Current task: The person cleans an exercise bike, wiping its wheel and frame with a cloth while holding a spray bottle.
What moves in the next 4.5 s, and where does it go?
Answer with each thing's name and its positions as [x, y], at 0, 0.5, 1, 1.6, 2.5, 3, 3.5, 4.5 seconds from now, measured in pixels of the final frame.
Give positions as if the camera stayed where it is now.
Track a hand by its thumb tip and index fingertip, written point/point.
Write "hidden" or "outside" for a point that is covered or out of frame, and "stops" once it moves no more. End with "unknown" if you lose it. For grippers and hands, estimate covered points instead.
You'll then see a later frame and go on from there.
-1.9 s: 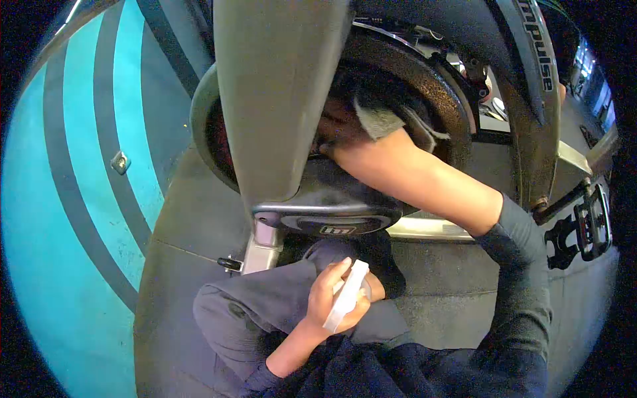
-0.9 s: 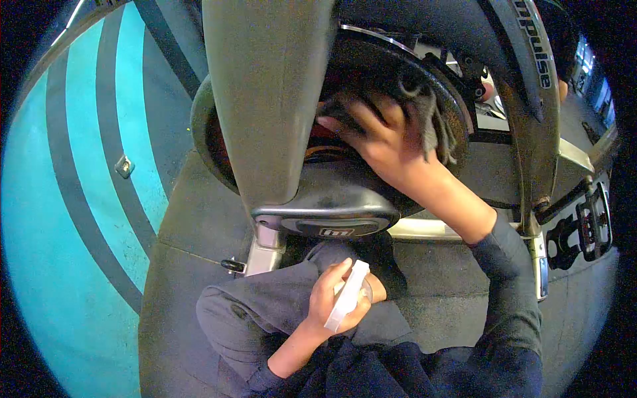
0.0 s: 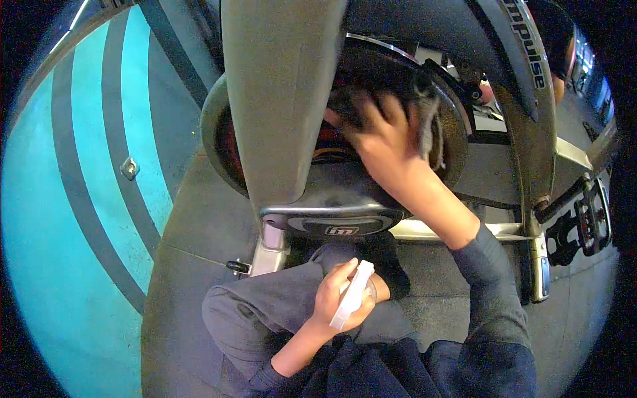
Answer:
dark gray cleaning cloth: [396, 111] [436, 154] [384, 110] [399, 118] [390, 114] [424, 137] [405, 125] [428, 136]
spray bottle with white trigger head: [354, 294] [359, 302] [353, 295] [345, 292] [351, 291] [358, 296] [358, 291] [363, 308]
left hand: [370, 290]/[350, 259] [374, 296]/[359, 272] [371, 294]/[348, 265] [363, 289]/[339, 260] [364, 289]/[345, 260] [373, 293]/[353, 264] [375, 290]/[355, 258] [377, 299]/[365, 276]
right hand: [351, 138]/[330, 110] [411, 167]/[388, 145] [341, 135]/[316, 109] [354, 141]/[325, 120] [358, 149]/[330, 132] [396, 163]/[369, 138] [373, 152]/[340, 126] [395, 162]/[368, 136]

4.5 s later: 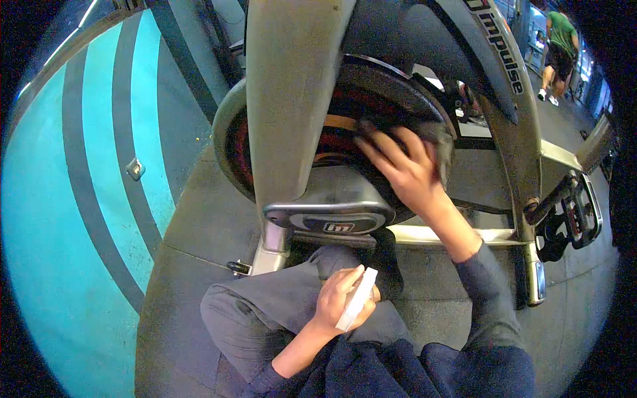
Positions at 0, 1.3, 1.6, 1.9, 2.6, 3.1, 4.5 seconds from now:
dark gray cleaning cloth: [416, 141] [436, 180] [436, 169] [433, 146] [397, 123] [429, 138] [432, 171]
spray bottle with white trigger head: [357, 298] [366, 287] [367, 288] [370, 297] [362, 295] [367, 288] [356, 285]
left hand: [371, 291]/[359, 266] [382, 280]/[371, 254] [382, 283]/[373, 256] [380, 292]/[373, 267] [375, 287]/[365, 262] [381, 283]/[371, 254] [374, 284]/[356, 253]
right hand: [387, 165]/[363, 141] [411, 180]/[399, 165] [410, 176]/[397, 161] [403, 165]/[389, 148] [368, 151]/[344, 135] [401, 159]/[386, 141] [400, 179]/[390, 163]

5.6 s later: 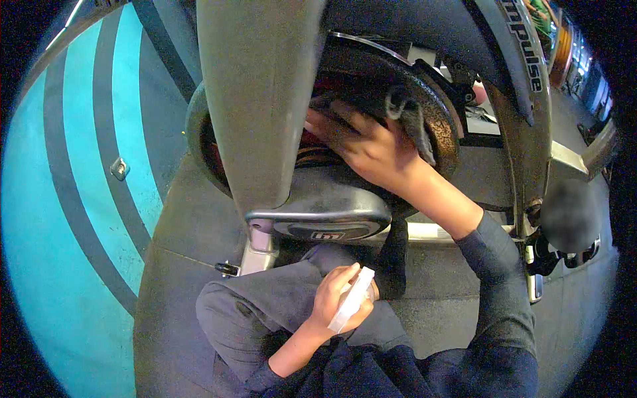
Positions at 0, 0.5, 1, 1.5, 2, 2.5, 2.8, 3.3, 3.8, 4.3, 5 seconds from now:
dark gray cleaning cloth: [383, 113] [418, 142] [452, 252] [457, 195] [439, 177] [398, 132] [383, 119] [427, 175] [388, 140] [420, 162] [419, 160]
spray bottle with white trigger head: [353, 298] [345, 297] [351, 275] [343, 248] [344, 242] [350, 268] [358, 268] [348, 270] [344, 271] [349, 275] [352, 278]
left hand: [368, 291]/[354, 264] [364, 294]/[343, 264] [364, 275]/[345, 235] [356, 247]/[327, 184] [359, 241]/[326, 180] [358, 273]/[342, 225] [361, 272]/[347, 227] [360, 275]/[342, 229] [358, 275]/[339, 230] [362, 277]/[344, 233] [366, 278]/[348, 239]
right hand: [347, 148]/[316, 125] [390, 171]/[366, 147] [461, 231]/[458, 210] [465, 181]/[476, 160] [430, 178]/[452, 152] [376, 149]/[360, 123] [347, 141]/[329, 106] [409, 182]/[397, 160] [374, 159]/[352, 134] [404, 177]/[387, 152] [398, 174]/[389, 150]

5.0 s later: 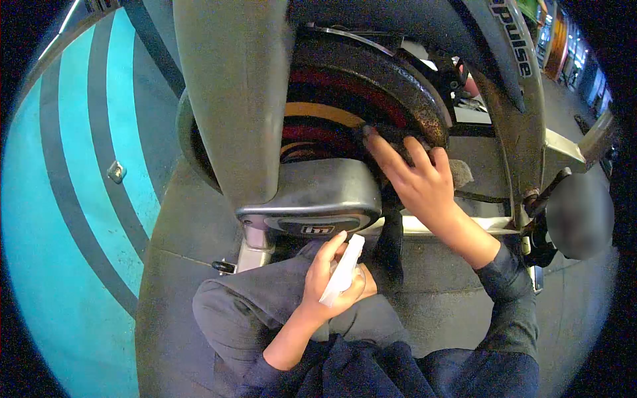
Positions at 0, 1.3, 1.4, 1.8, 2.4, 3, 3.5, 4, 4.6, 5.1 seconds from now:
dark gray cleaning cloth: [408, 151] [371, 123] [374, 122] [412, 152] [396, 145] [378, 125] [406, 151] [399, 147] [386, 133] [396, 140]
right hand: [387, 166]/[376, 141] [334, 148]/[332, 131] [339, 147]/[335, 130] [387, 160]/[376, 136] [372, 158]/[358, 134] [349, 141]/[329, 113] [385, 158]/[374, 138] [384, 154]/[365, 129] [367, 144]/[345, 118] [374, 153]/[358, 129]

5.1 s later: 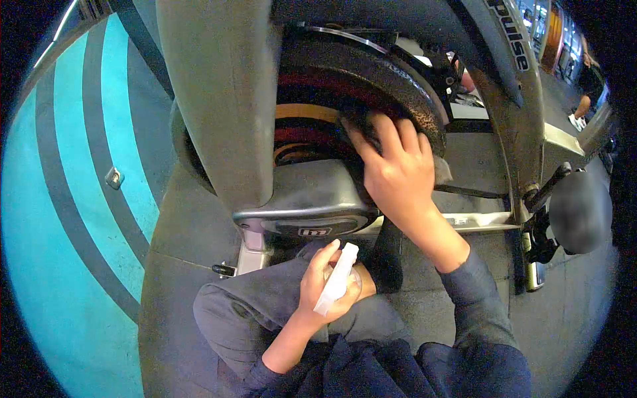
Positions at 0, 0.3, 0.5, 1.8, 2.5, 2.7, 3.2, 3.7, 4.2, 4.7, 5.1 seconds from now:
dark gray cleaning cloth: [390, 139] [365, 124] [406, 158] [376, 131] [377, 135] [383, 142] [375, 135] [403, 160] [380, 140] [386, 143] [392, 148]
left hand: [351, 279]/[329, 240] [353, 279]/[330, 243] [354, 281]/[329, 247] [350, 281]/[327, 243] [349, 281]/[326, 242] [347, 282]/[323, 244] [355, 284]/[332, 248] [348, 284]/[323, 246] [342, 283]/[317, 244] [341, 280]/[317, 241] [346, 283]/[322, 244]
right hand: [369, 152]/[352, 129] [344, 140]/[315, 113] [387, 163]/[371, 139] [364, 146]/[336, 121] [359, 149]/[345, 124] [368, 153]/[354, 131] [362, 150]/[338, 123] [392, 165]/[379, 143] [368, 152]/[352, 127] [372, 153]/[354, 133] [377, 156]/[363, 138]

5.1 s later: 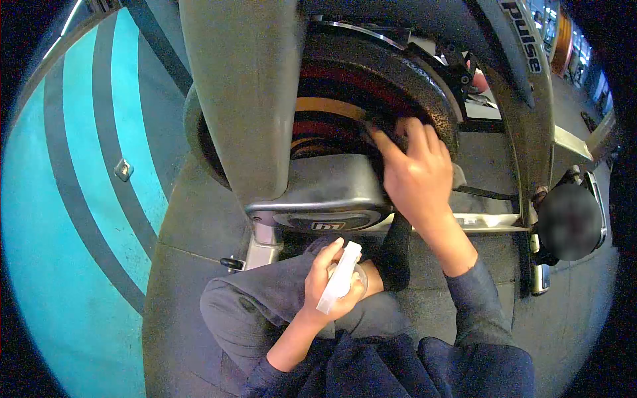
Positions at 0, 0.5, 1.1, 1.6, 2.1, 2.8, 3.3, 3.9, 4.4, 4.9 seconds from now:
dark gray cleaning cloth: [406, 144] [412, 146] [414, 147] [393, 133] [388, 128] [399, 133] [399, 135] [375, 125] [377, 122] [374, 114]
left hand: [356, 279]/[334, 239] [358, 276]/[333, 238] [367, 278]/[347, 243] [363, 278]/[342, 244] [358, 280]/[338, 242] [365, 280]/[343, 242] [366, 281]/[345, 245] [355, 280]/[331, 242] stops
right hand: [392, 152]/[377, 134] [398, 155]/[378, 131] [390, 155]/[378, 133] [368, 146]/[347, 122] [367, 141]/[339, 116] [389, 145]/[360, 117] [378, 145]/[351, 118] [350, 138]/[324, 114] [350, 137]/[324, 114] [351, 130]/[327, 107]

